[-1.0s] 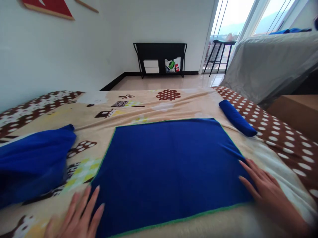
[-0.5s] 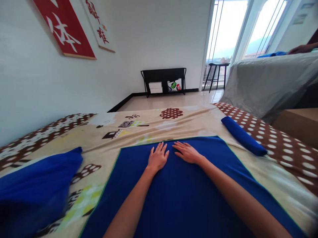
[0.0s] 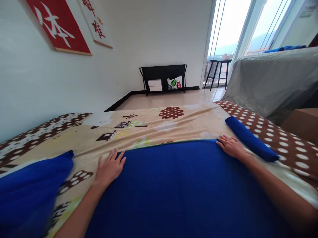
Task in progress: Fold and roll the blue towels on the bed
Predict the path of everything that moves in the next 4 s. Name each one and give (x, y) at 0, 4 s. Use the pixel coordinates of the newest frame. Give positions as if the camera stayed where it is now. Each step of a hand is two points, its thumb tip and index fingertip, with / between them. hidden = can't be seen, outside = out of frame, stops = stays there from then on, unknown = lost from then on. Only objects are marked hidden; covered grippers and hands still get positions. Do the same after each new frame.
blue towel with green trim: (176, 185) outside
left hand: (127, 158)/(128, 150) (134, 105)/(133, 105)

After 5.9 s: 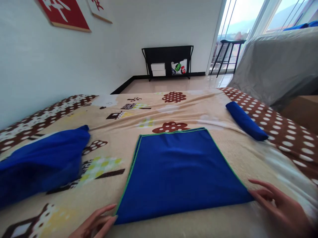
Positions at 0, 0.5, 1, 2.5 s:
right hand: (252, 193)/(251, 181) (256, 170)/(255, 166) (202, 132)/(205, 131) (187, 142)/(187, 132)

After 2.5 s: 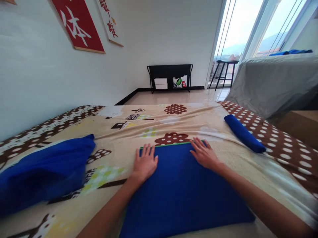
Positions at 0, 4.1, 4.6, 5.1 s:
right hand: (189, 152)/(188, 142) (256, 223)/(241, 212) (222, 228)/(204, 216) (244, 206)/(235, 200)

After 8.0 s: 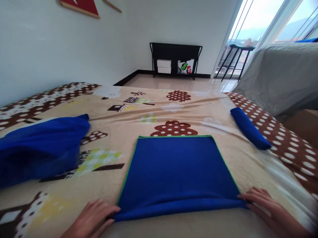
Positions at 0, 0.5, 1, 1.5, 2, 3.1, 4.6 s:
blue towel with green trim: (178, 175) (177, 170) (177, 173) (177, 171) (178, 169) (178, 171) (178, 163)
left hand: (105, 217)/(116, 212) (124, 198)/(132, 190) (132, 216)/(143, 209) (128, 194)/(126, 188) (138, 207)/(144, 198) (120, 204)/(132, 196) (162, 174)/(165, 158)
right hand: (250, 209)/(239, 197) (233, 191)/(225, 183) (226, 207)/(220, 198) (228, 190)/(228, 184) (225, 200)/(219, 186) (238, 193)/(230, 185) (197, 175)/(191, 159)

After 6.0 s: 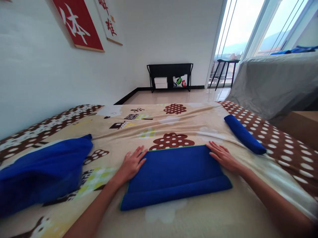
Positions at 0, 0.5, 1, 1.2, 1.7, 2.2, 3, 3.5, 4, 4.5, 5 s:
blue towel with green trim: (176, 175) (174, 174) (173, 167) (173, 166) (173, 166) (174, 166) (175, 175) (174, 174) (172, 173) (174, 168) (173, 163)
left hand: (143, 159)/(147, 150) (126, 204)/(137, 194) (141, 184)/(148, 172) (165, 196)/(172, 180) (154, 182)/(156, 169) (155, 163)/(155, 153) (137, 185)/(143, 181) (151, 185)/(151, 169) (151, 178)/(152, 163) (136, 179)/(142, 171) (152, 174)/(155, 159)
right hand: (212, 155)/(207, 145) (227, 185)/(217, 180) (208, 176)/(197, 166) (194, 193)/(184, 177) (197, 177)/(193, 162) (196, 156)/(193, 147) (212, 171)/(212, 175) (200, 180)/(198, 163) (202, 171)/(198, 158) (213, 167)/(208, 165) (201, 168)/(193, 155)

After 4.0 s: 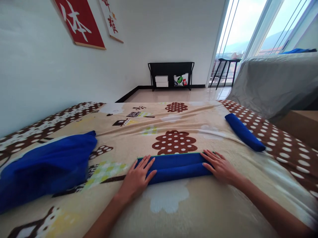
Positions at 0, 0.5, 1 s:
blue towel with green trim: (175, 167) (177, 163) (175, 159)
left hand: (155, 172)/(156, 158) (140, 173)/(146, 166) (156, 169)/(158, 155)
right hand: (204, 166)/(200, 154) (214, 163)/(209, 161) (202, 163)/(195, 151)

